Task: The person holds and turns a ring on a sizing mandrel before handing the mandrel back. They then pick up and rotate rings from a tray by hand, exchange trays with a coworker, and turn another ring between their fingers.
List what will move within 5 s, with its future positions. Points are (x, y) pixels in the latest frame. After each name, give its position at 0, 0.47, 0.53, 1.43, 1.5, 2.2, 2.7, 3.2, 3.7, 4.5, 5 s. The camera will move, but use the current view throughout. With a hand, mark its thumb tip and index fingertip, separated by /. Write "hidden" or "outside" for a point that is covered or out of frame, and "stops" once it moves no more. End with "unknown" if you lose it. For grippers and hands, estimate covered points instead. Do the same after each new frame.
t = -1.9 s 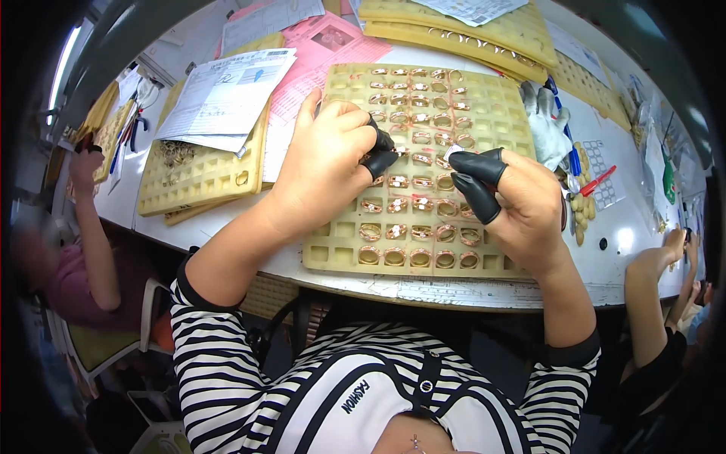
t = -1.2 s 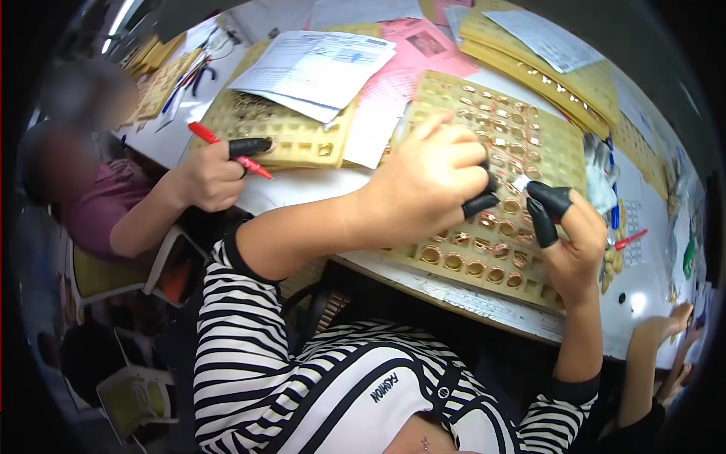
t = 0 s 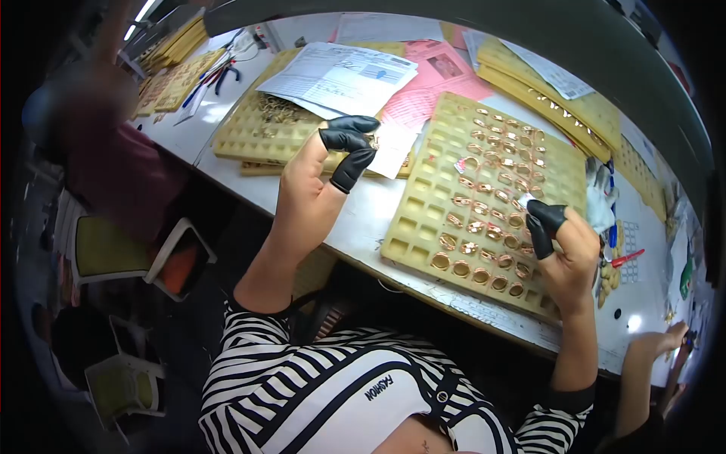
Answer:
rose gold ring: (373, 142) (536, 204) (533, 208) (524, 216) stops
left hand: (362, 157)/(361, 146) (517, 197)/(522, 190) (514, 199)/(518, 192) (499, 228)/(508, 209) (498, 228)/(506, 208) stops

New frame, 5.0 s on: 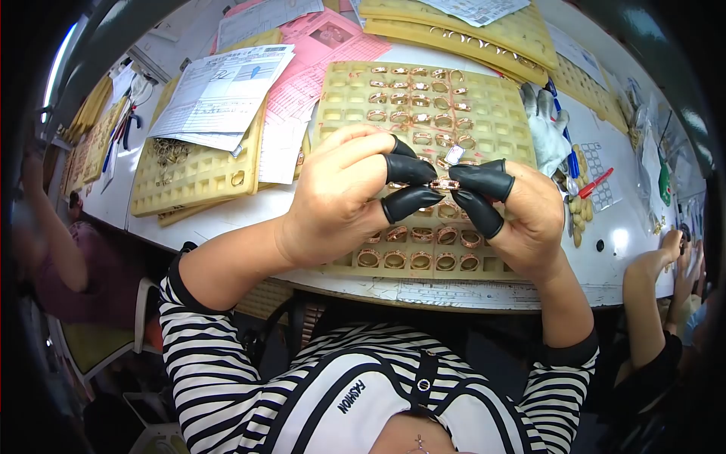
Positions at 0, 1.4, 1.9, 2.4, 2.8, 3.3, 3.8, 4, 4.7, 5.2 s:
left hand: (417, 202)/(420, 173) (417, 207)/(420, 178) (418, 201)/(422, 177) (417, 202)/(421, 178) (415, 199)/(421, 176) (416, 201)/(420, 171) (414, 201)/(422, 175) (417, 203)/(423, 176) (416, 201)/(421, 177) (424, 203)/(435, 177)

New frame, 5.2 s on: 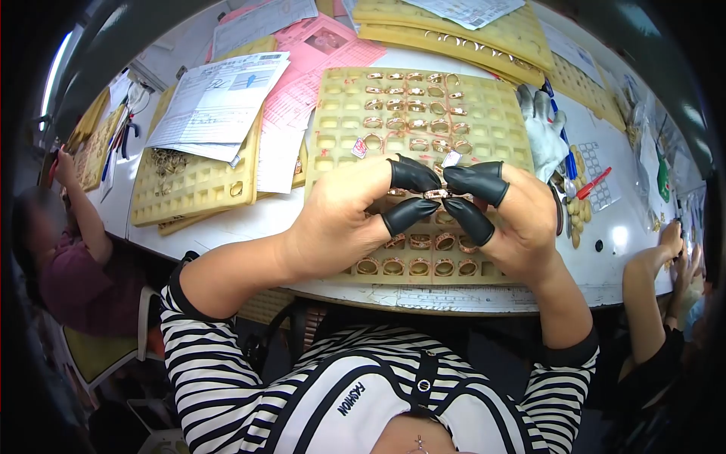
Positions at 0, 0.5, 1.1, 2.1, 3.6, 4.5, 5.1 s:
left hand: (421, 211)/(432, 185) (424, 214)/(430, 187) (423, 209)/(427, 188) (422, 211)/(430, 185) (427, 214)/(428, 189) (421, 211)/(432, 170) (409, 215)/(430, 189)

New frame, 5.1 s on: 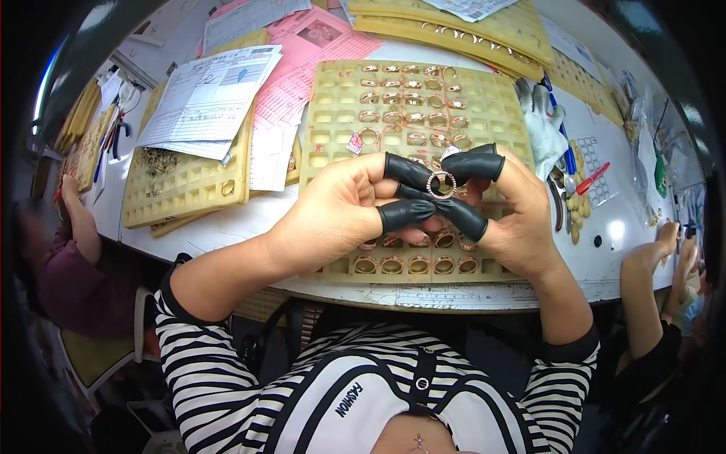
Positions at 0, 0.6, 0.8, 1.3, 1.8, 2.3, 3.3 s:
left hand: (407, 212)/(429, 186) (420, 192)/(436, 193) (419, 190)/(435, 193) (422, 192)/(444, 190) (419, 192)/(442, 190) (418, 191)/(433, 193) (417, 190)/(433, 195)

